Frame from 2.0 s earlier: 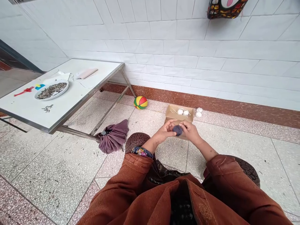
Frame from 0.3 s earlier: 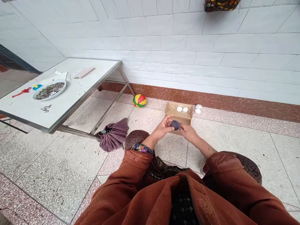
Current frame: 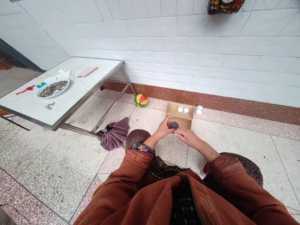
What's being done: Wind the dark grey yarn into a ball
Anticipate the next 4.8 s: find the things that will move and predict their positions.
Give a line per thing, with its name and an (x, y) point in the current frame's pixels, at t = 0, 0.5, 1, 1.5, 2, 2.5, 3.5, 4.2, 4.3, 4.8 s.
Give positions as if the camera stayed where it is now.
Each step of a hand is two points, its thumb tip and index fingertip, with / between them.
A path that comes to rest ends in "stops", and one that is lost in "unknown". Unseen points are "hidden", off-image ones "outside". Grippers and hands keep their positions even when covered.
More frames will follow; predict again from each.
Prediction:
dark grey yarn ball: (174, 126) (176, 126) (177, 129) (173, 124) (177, 131) (174, 128) (174, 130) (177, 132) (177, 132) (173, 125)
left hand: (177, 131)/(174, 116) (176, 129)/(176, 117) (178, 134)/(177, 119) (175, 127)/(174, 117) (176, 136)/(179, 120) (174, 132)/(177, 121) (174, 132)/(176, 120) (175, 134)/(179, 122) (175, 134)/(179, 120) (172, 129)/(174, 121)
right hand: (175, 135)/(173, 136) (179, 127)/(177, 129) (178, 125)/(176, 128) (174, 133)/(174, 135) (179, 123)/(177, 126) (178, 129)/(176, 130) (177, 129)/(175, 131) (180, 124)/(179, 127) (180, 124)/(180, 127) (175, 133)/(176, 136)

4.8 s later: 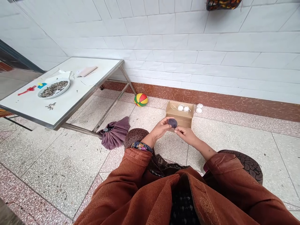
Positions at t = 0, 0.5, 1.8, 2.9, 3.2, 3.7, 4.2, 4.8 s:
dark grey yarn ball: (172, 123) (176, 130) (172, 125) (177, 130) (172, 125) (176, 127) (174, 126) (175, 125)
left hand: (172, 127)/(174, 119) (173, 132)/(179, 120) (175, 129)/(172, 121) (178, 133)/(176, 127) (173, 126)/(171, 121) (175, 129)/(175, 122) (176, 129)/(174, 123) (174, 128)/(175, 121)
right hand: (175, 131)/(176, 134) (177, 123)/(176, 127) (174, 133)/(174, 134) (180, 123)/(178, 125) (173, 134)/(173, 137) (179, 122)/(178, 125) (177, 128)/(176, 131) (177, 130)/(174, 130)

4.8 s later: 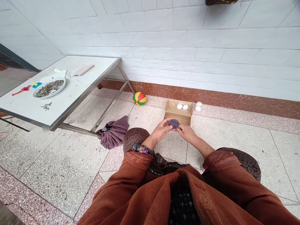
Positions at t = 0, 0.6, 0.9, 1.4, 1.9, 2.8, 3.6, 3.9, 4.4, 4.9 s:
dark grey yarn ball: (173, 124) (174, 125) (171, 123) (171, 123) (177, 133) (175, 129) (176, 130) (176, 129) (173, 125) (171, 126)
left hand: (173, 127)/(174, 120) (174, 129)/(173, 122) (173, 127)/(169, 121) (172, 126)/(169, 120) (177, 137)/(177, 126) (174, 132)/(175, 123) (175, 131)/(176, 126) (175, 131)/(175, 124) (173, 129)/(173, 121) (174, 130)/(171, 124)
right hand: (176, 128)/(173, 129) (176, 125)/(175, 127) (173, 132)/(172, 134) (172, 130)/(172, 132) (177, 123)/(177, 125) (176, 125)/(175, 128) (177, 123)/(177, 126) (177, 122)/(177, 125) (175, 128)/(173, 128) (173, 134)/(171, 135)

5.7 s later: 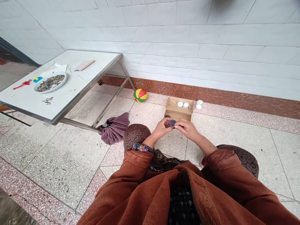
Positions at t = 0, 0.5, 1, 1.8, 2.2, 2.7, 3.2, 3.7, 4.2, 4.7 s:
dark grey yarn ball: (172, 124) (172, 122) (175, 128) (176, 128) (169, 121) (174, 126) (171, 124) (170, 121) (175, 129) (169, 122)
right hand: (175, 126)/(173, 128) (175, 127)/(174, 129) (179, 119)/(177, 121) (178, 121)/(176, 124) (171, 131)/(170, 133) (177, 123)/(174, 125) (176, 126)/(173, 127) (172, 132)/(171, 133) (178, 121)/(177, 123) (173, 130)/(172, 131)

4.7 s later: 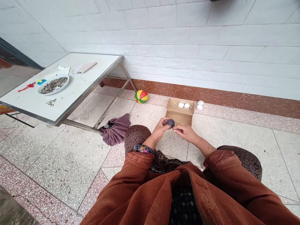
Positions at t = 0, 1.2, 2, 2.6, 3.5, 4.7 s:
dark grey yarn ball: (170, 123) (175, 130) (174, 130) (169, 124) (174, 130) (172, 126)
left hand: (172, 127)/(170, 120) (175, 136)/(175, 120) (175, 135)/(175, 122) (172, 130)/(168, 117) (174, 136)/(175, 121) (174, 130)/(170, 118)
right hand: (174, 130)/(173, 132) (174, 123)/(173, 125) (175, 126)/(174, 127) (173, 133)/(172, 135) (176, 127)/(175, 129) (173, 137)/(173, 139)

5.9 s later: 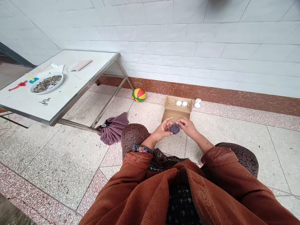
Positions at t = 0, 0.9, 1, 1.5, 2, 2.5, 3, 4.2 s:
dark grey yarn ball: (175, 129) (169, 123) (168, 123) (175, 129) (175, 127) (170, 124) (175, 130) (172, 125)
left hand: (174, 134)/(174, 118) (170, 128)/(167, 116) (169, 127)/(166, 117) (174, 132)/(175, 123) (175, 130)/(174, 119) (172, 127)/(171, 121) (176, 133)/(177, 121) (172, 127)/(172, 121)
right hand: (176, 122)/(176, 124) (173, 128)/(173, 131) (171, 132)/(171, 134) (174, 122)/(174, 125) (175, 120)/(176, 122) (175, 126)/(175, 128) (176, 123)/(177, 125) (174, 128)/(173, 129)

